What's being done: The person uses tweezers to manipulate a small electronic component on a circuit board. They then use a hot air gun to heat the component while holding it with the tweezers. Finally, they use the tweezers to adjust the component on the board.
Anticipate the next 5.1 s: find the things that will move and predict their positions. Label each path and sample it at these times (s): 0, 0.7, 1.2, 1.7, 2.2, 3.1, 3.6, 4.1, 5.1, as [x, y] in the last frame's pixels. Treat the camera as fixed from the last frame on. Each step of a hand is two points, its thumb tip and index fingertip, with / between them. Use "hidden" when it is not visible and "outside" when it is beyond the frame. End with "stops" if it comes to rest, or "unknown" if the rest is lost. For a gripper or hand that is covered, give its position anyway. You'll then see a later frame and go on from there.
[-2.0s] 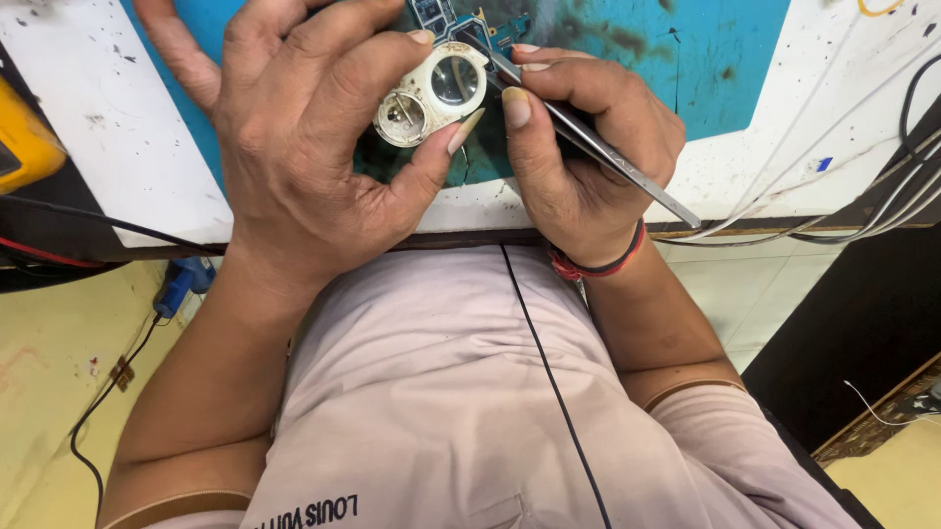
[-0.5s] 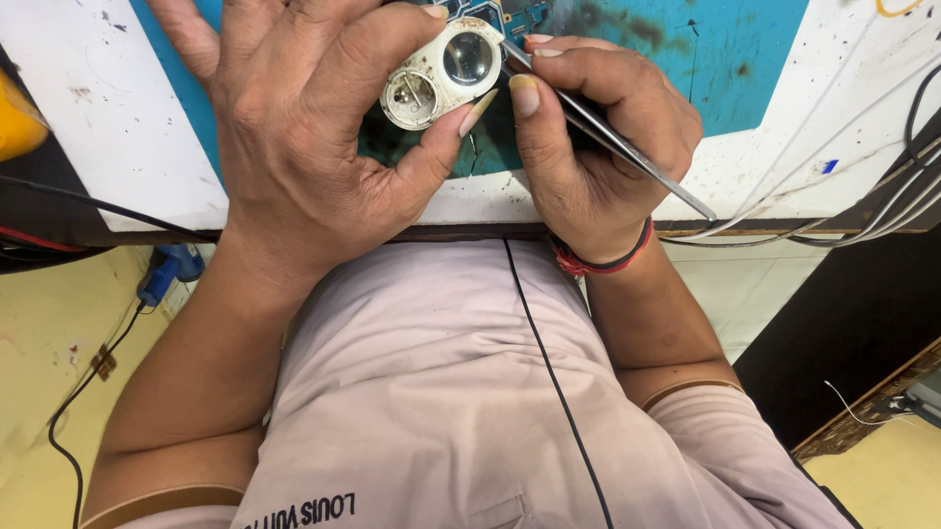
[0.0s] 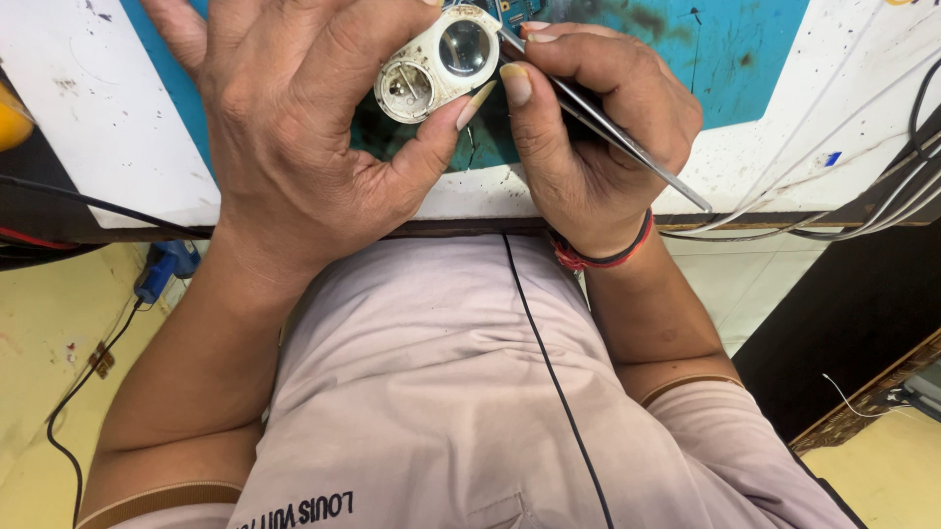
white folding magnifier loupe: [438, 65] [436, 64] [437, 64] [437, 63] [439, 68] [436, 65] [435, 66] [364, 56] [459, 172]
metal tweezers: [603, 125] [603, 125] [602, 125] [602, 125] [605, 128] [602, 124] [604, 124] [660, 94] [770, 54]
left hand: [434, 108]/[424, 28] [433, 107]/[422, 27] [440, 100]/[421, 33] [431, 106]/[419, 32] [439, 101]/[424, 41] [431, 106]/[418, 37] [428, 109]/[414, 41] [392, 117]/[339, 22] [460, 192]/[439, 144]
right hand: [514, 66]/[543, 51] [511, 65]/[544, 51] [511, 65]/[544, 51] [511, 65]/[544, 51] [515, 69]/[544, 54] [507, 70]/[542, 51] [509, 70]/[547, 52] [581, 60]/[607, 18] outside

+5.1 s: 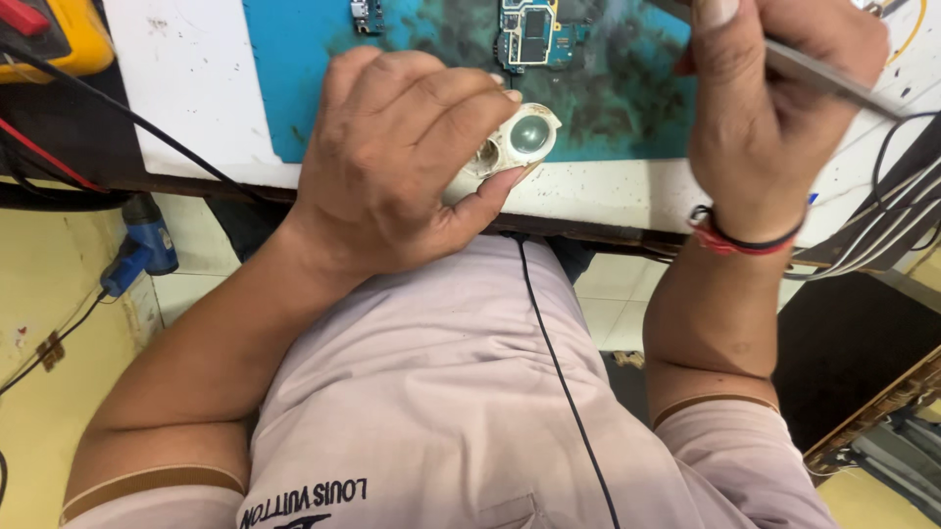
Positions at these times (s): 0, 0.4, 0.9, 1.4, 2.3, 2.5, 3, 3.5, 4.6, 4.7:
metal tweezers: [787, 62] [766, 38] [693, 64] [684, 64] stops
right hand: [708, 6]/[687, 3] [670, 43]/[687, 17] [590, 58]/[615, 25] [585, 63]/[609, 31] [589, 64]/[613, 36] [589, 64]/[614, 36] [590, 65]/[614, 30] stops

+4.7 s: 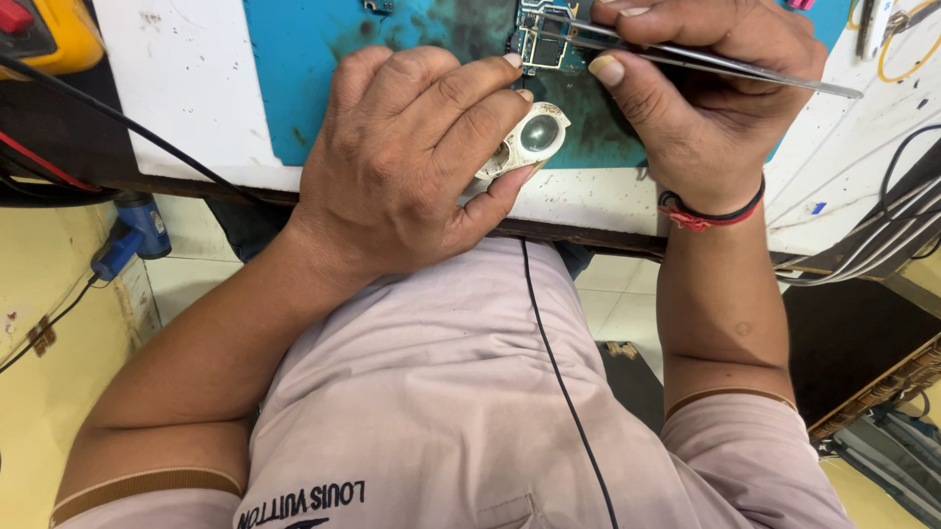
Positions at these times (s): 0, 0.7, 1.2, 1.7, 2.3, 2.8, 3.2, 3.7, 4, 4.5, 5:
white folding magnifier loupe: [528, 138] [527, 137] [528, 137] [528, 137] [515, 135] [493, 107] [476, 87] [514, 178] [477, 1] outside outside
metal tweezers: [700, 59] [697, 58] [700, 58] [700, 58] [745, 47] [628, 95] [648, 90] [702, 89] [718, 119] [655, 115] [648, 126]
blue phone circuit board: [544, 37] [544, 37] [544, 37] [544, 37] [544, 37] [552, 31] outside outside stops
left hand: [520, 162]/[512, 104] [520, 164]/[511, 106] [521, 162]/[512, 104] [520, 164]/[513, 102] [516, 155]/[512, 84] unknown
right hand: [598, 55]/[631, 22] [595, 55]/[628, 22] [596, 53]/[629, 20] [596, 54]/[631, 21] [646, 31]/[663, 1] [537, 96]/[645, 16] [589, 58]/outside [674, 36]/outside [697, 50]/[692, 32] [606, 69]/[635, 38] [594, 78]/[624, 55]

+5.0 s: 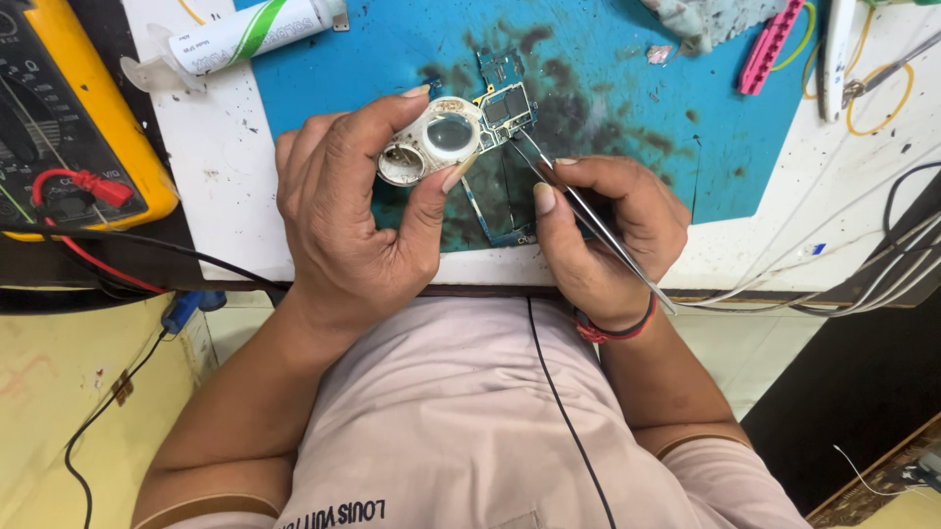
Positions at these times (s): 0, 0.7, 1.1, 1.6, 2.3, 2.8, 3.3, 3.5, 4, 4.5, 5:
white folding magnifier loupe: [429, 143] [434, 142] [436, 141] [435, 141] [443, 145] [446, 166] [412, 156] stops
metal tweezers: [595, 223] [590, 219] [590, 218] [588, 218] [588, 206] [592, 201] stops
blue phone circuit board: [500, 116] [500, 116] [500, 116] [500, 116] [500, 116] [489, 99] stops
left hand: [457, 164]/[415, 105] [460, 162]/[417, 100] [461, 163]/[419, 101] [462, 163]/[419, 100] [467, 168]/[426, 119] [471, 191]/[434, 145] [436, 187]/[392, 134] stops
right hand: [548, 184]/[569, 169] [545, 184]/[568, 167] [544, 182]/[567, 167] [544, 182]/[568, 167] [544, 176]/[563, 153] [546, 169]/[567, 155] [543, 165]/[558, 156] [542, 165]/[557, 157] stops

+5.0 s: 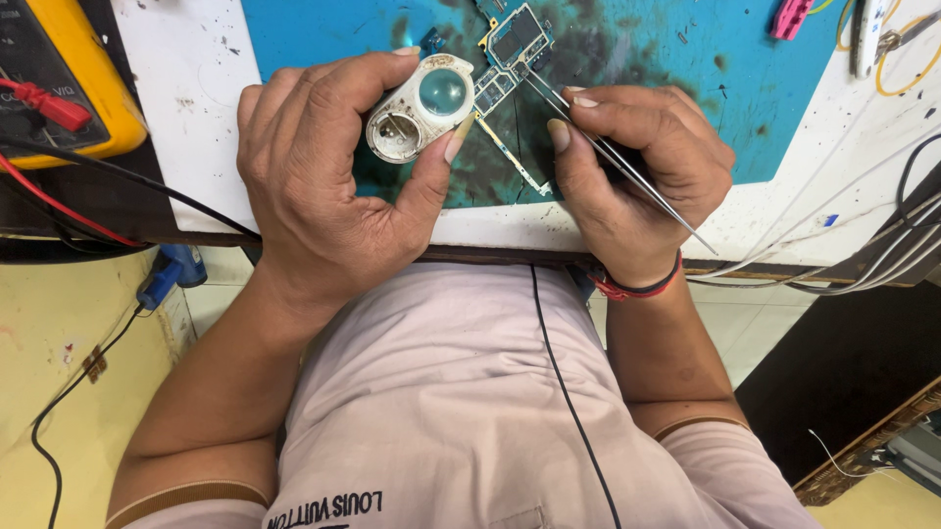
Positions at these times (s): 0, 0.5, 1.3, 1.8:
white folding magnifier loupe: [421, 107] [421, 109] [379, 65] [379, 65]
left hand: [447, 140]/[404, 81] [446, 138]/[401, 79] [244, 194]/[163, 126] outside

